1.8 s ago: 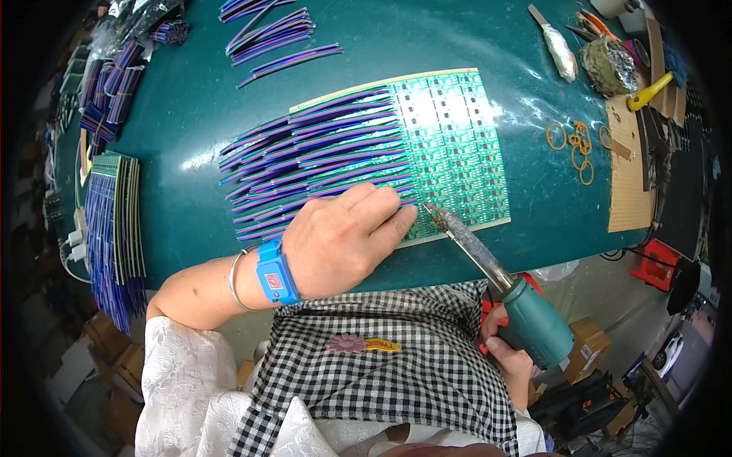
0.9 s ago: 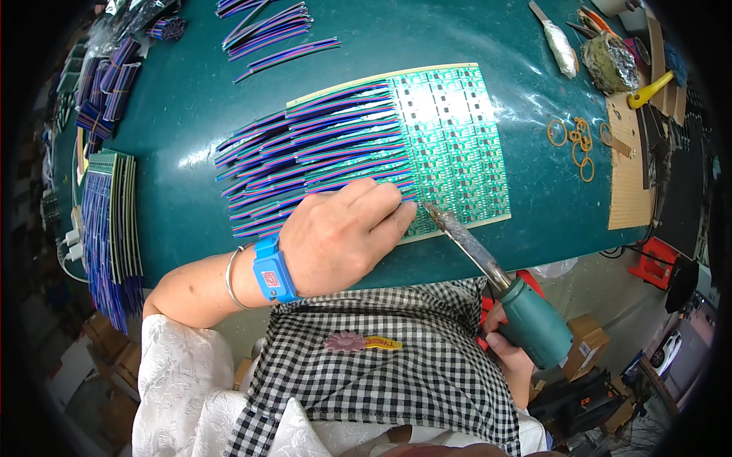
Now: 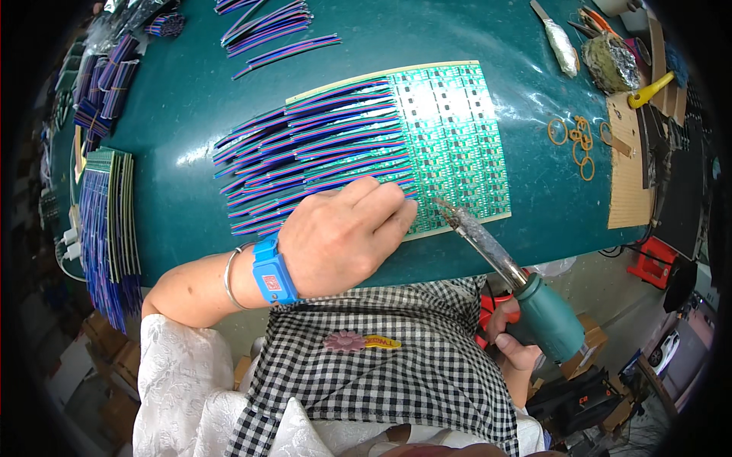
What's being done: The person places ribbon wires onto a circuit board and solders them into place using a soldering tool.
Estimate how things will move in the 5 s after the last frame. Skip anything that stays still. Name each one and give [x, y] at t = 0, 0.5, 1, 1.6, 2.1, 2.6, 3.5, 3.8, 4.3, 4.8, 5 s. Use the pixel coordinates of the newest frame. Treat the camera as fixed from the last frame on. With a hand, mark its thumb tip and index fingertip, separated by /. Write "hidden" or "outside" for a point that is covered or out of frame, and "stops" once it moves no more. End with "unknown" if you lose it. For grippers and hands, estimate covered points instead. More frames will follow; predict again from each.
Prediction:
green soldering gun: [535, 300] [531, 299] [527, 299] [532, 301] [523, 303] [553, 297] [676, 210] [635, 253] [569, 293] [523, 304] [519, 299]
multicolored ribbon wire: [287, 53] [287, 53] [287, 53] [287, 53] [287, 53] [287, 53] [287, 53] [297, 52] [324, 124] [361, 221] [362, 220]
left hand: [383, 233]/[416, 205] [381, 233]/[411, 206] [384, 234]/[416, 207] [381, 240]/[413, 205] [381, 241]/[411, 209] [382, 241]/[415, 207] [274, 76]/[272, 69] [322, 46]/[309, 39] [383, 147]/[409, 134] [383, 229]/[410, 215] [386, 230]/[413, 215]
right hand: [494, 341]/[506, 302] [490, 338]/[500, 305] [485, 338]/[495, 304] [490, 340]/[500, 306] [485, 337]/[494, 319] [513, 337]/[523, 289] [635, 234]/[653, 204] [578, 299]/[609, 245] [525, 339]/[547, 280] [484, 346]/[498, 299] [481, 342]/[492, 303]

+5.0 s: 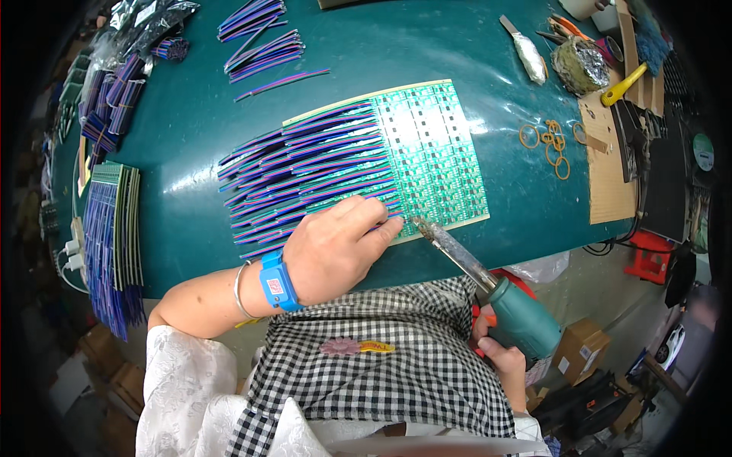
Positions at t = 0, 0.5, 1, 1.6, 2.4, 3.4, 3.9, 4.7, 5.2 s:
green soldering gun: [509, 300] [508, 300] [512, 301] [509, 299] [527, 296] [518, 299] stops
left hand: [375, 238]/[399, 222] [380, 244]/[394, 223] [382, 245]/[395, 223] [381, 253]/[392, 228] stops
right hand: [475, 344]/[483, 306] [473, 335]/[478, 327] [477, 341]/[483, 319] [478, 341]/[482, 313] [490, 345]/[494, 308] [484, 346]/[491, 313] [490, 348]/[496, 308] [489, 347]/[499, 299] [485, 348]/[494, 303]

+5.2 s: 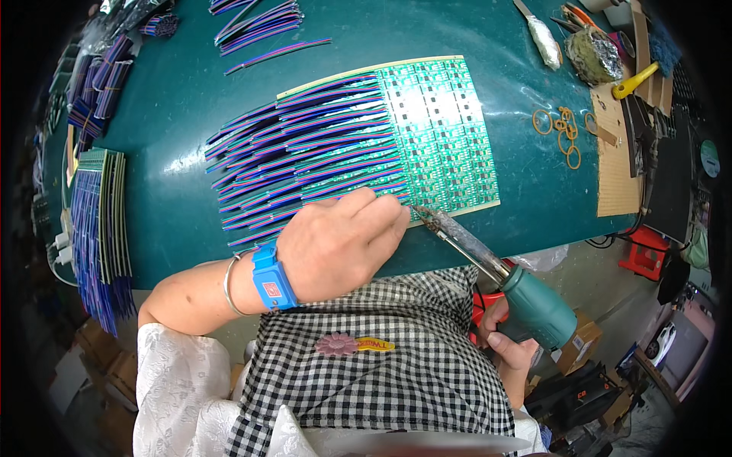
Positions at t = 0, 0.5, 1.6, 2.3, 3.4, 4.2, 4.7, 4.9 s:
green soldering gun: [524, 290] [529, 288] [558, 277] [557, 263] [520, 298] [509, 298] stops
multicolored ribbon wire: [277, 53] [277, 53] [277, 53] [289, 54] [356, 227] stops
left hand: [378, 243]/[404, 211] [382, 240]/[401, 213] [312, 244]/[347, 221] [315, 44]/[304, 38] [373, 235]/[403, 216] [379, 239]/[406, 216] stops
right hand: [488, 340]/[497, 294] [495, 340]/[499, 299] [518, 330]/[524, 275] [519, 316]/[530, 264] [486, 342]/[493, 300] [476, 330]/[483, 321] stops

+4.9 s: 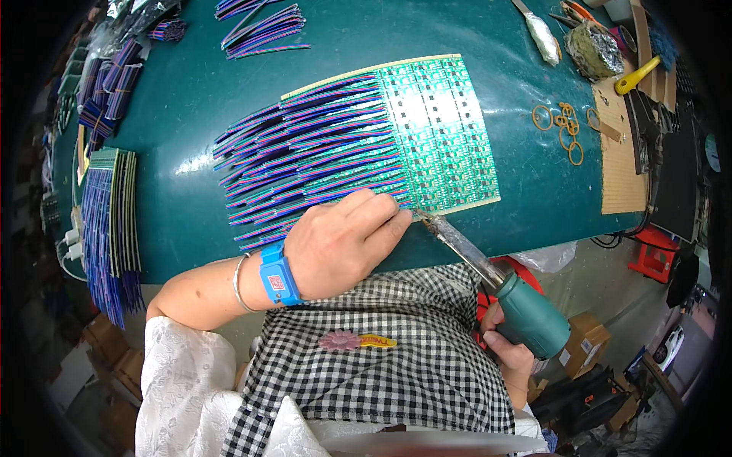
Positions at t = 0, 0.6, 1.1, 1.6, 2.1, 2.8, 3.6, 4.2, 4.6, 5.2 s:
green soldering gun: [517, 296] [517, 299] [520, 302] [526, 302] [530, 300] [522, 298] [539, 293] [540, 291] [592, 267] [657, 149]
right hand: [482, 331]/[490, 317] [482, 333]/[489, 320] [486, 334]/[494, 325] [487, 336]/[494, 325] [485, 339]/[495, 318] [488, 340]/[497, 304] [499, 341]/[507, 298] [499, 340]/[507, 296] [543, 321]/[557, 271] [628, 174]/[634, 149]

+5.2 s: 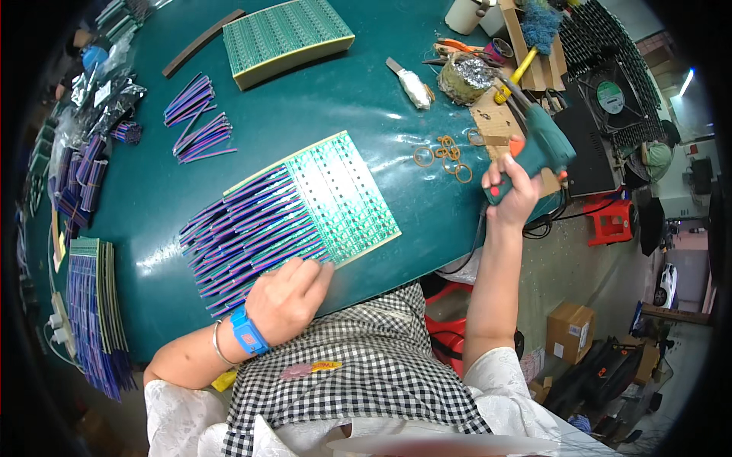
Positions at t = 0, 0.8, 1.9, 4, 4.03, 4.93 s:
green soldering gun: [538, 128] [468, 302] [498, 240] [446, 179] [444, 183] [412, 214]
multicolored ribbon wire: [210, 155] [210, 155] [210, 155] [229, 186] [233, 191] [265, 186]
left hand: [313, 288]/[330, 267] [322, 292]/[335, 264] [276, 318]/[290, 289] [231, 186]/[242, 169] [240, 195]/[251, 179] [273, 189]/[284, 170]
right hand: [515, 163]/[518, 139] [444, 345]/[443, 325] [472, 300]/[469, 242] [433, 240]/[427, 196] [432, 244]/[426, 199] [399, 276]/[389, 234]

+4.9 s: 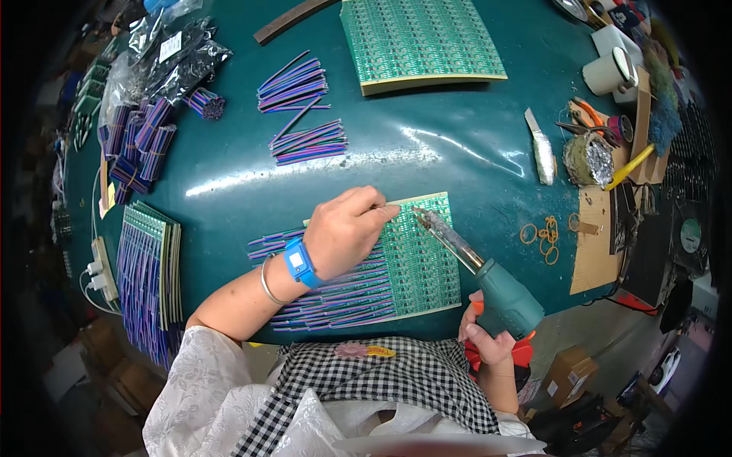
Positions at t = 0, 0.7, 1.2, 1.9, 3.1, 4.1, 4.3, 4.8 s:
green soldering gun: [496, 282] [496, 282] [492, 276] [495, 277] [496, 278] [510, 281] [515, 279] [531, 278]
left hand: [379, 218]/[397, 208] [379, 225]/[395, 212] [377, 228]/[396, 212] [375, 227]/[396, 212] [374, 225]/[395, 213] [376, 229]/[396, 214] [374, 229]/[395, 214] [329, 160]/[326, 151]
right hand: [466, 329]/[472, 293] [465, 330]/[473, 296] [462, 325]/[474, 293] [465, 325]/[475, 300] [465, 325]/[474, 300] [474, 331]/[485, 293] [479, 331]/[491, 286] [492, 330]/[506, 285]

